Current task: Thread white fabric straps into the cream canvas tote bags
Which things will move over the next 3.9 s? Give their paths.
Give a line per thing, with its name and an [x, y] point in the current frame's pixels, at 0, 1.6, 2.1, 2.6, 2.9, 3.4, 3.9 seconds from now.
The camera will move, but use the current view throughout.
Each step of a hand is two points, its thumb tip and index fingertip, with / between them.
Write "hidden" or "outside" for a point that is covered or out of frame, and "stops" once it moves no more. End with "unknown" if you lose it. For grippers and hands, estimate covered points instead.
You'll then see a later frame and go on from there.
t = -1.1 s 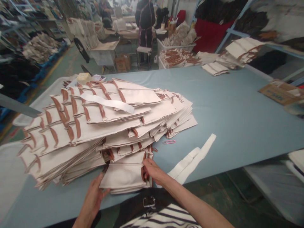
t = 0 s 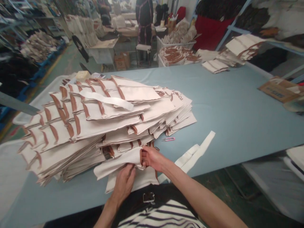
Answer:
cream canvas tote bag with brown trim: [120, 163] [111, 195] [115, 188] [127, 184] [140, 176] [145, 174] [144, 174]
right hand: [139, 146]/[139, 152] [126, 215]/[138, 212] [133, 187]/[135, 188] [138, 180]/[151, 190] [145, 185]/[154, 193] [147, 174]/[153, 186] [146, 172]/[152, 185]

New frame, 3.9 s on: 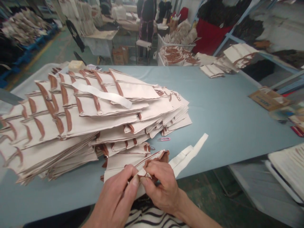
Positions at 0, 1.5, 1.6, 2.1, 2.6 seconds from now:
cream canvas tote bag with brown trim: [140, 175] [133, 175] [131, 174] [153, 154] [151, 152]
left hand: [137, 179]/[139, 187] [122, 180]/[130, 185] [119, 178]/[127, 184] [158, 159]/[162, 153] [139, 162]/[137, 158]
right hand: [143, 174]/[149, 187] [143, 154]/[138, 168] [142, 166]/[140, 161] [152, 158]/[150, 147] [161, 162]/[152, 161]

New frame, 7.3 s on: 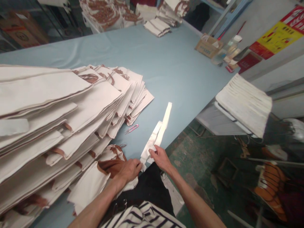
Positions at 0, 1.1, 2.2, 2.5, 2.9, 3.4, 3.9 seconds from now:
cream canvas tote bag with brown trim: [97, 184] [97, 184] [97, 184] [97, 184] [88, 177] [74, 214] [76, 224]
bunch of white fabric straps: [152, 142] [153, 139] [165, 89] [164, 91] [130, 134] [72, 213] outside
left hand: [143, 167]/[141, 165] [148, 162]/[145, 161] [146, 156]/[143, 157] [139, 148]/[135, 157] [110, 167]/[113, 183] outside/[74, 218] outside
right hand: [148, 149]/[149, 149] [144, 147]/[146, 151] [167, 83]/[165, 86] [161, 86]/[163, 92] [122, 135]/[133, 142] outside outside

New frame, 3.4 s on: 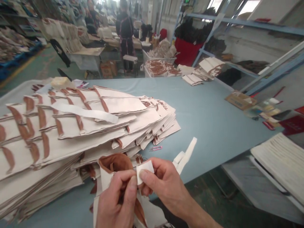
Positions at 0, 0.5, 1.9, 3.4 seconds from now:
cream canvas tote bag with brown trim: [119, 187] [119, 194] [124, 208] [121, 206]
bunch of white fabric straps: [144, 171] [145, 180] [141, 189] [129, 184]
left hand: [135, 177]/[137, 179] [135, 188]/[142, 185] [135, 193]/[140, 208] [121, 182]/[130, 196]
right hand: [136, 171]/[141, 181] [142, 180]/[141, 191] [145, 192]/[144, 211] [133, 186]/[135, 197]

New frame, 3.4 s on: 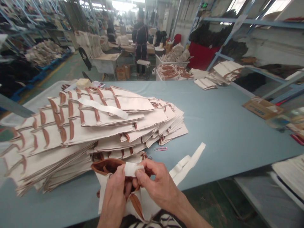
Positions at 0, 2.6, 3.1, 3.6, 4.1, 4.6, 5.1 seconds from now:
cream canvas tote bag with brown trim: [124, 191] hidden hidden [124, 169] [117, 170] [113, 169] [111, 170]
bunch of white fabric straps: [133, 170] hidden hidden [120, 155] [125, 158] [135, 157] [138, 160]

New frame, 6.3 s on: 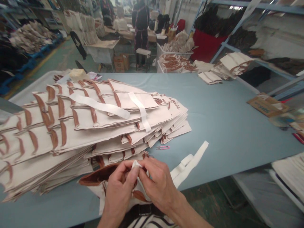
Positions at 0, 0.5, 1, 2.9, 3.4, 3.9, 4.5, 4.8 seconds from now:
cream canvas tote bag with brown trim: [108, 187] [109, 185] [124, 184] [129, 175] [113, 180] [115, 182] [116, 179] [116, 184]
bunch of white fabric straps: [136, 167] [137, 162] [111, 161] [124, 161] [138, 173] [147, 169] [143, 169] [139, 171]
white fabric strap: hidden hidden [149, 159] [159, 112] stops
left hand: [139, 168]/[138, 168] [136, 161]/[136, 168] [116, 156]/[115, 165] [122, 158]/[125, 165] [137, 174]/[142, 170] [144, 178]/[148, 163] [144, 174]/[145, 163] [146, 173]/[147, 168]
right hand: [137, 165]/[133, 173] [137, 166]/[137, 175] [179, 150]/[173, 156] [167, 134]/[166, 131] [145, 168]/[142, 181] [147, 171]/[141, 175] [147, 167]/[143, 175] [143, 170]/[140, 181]

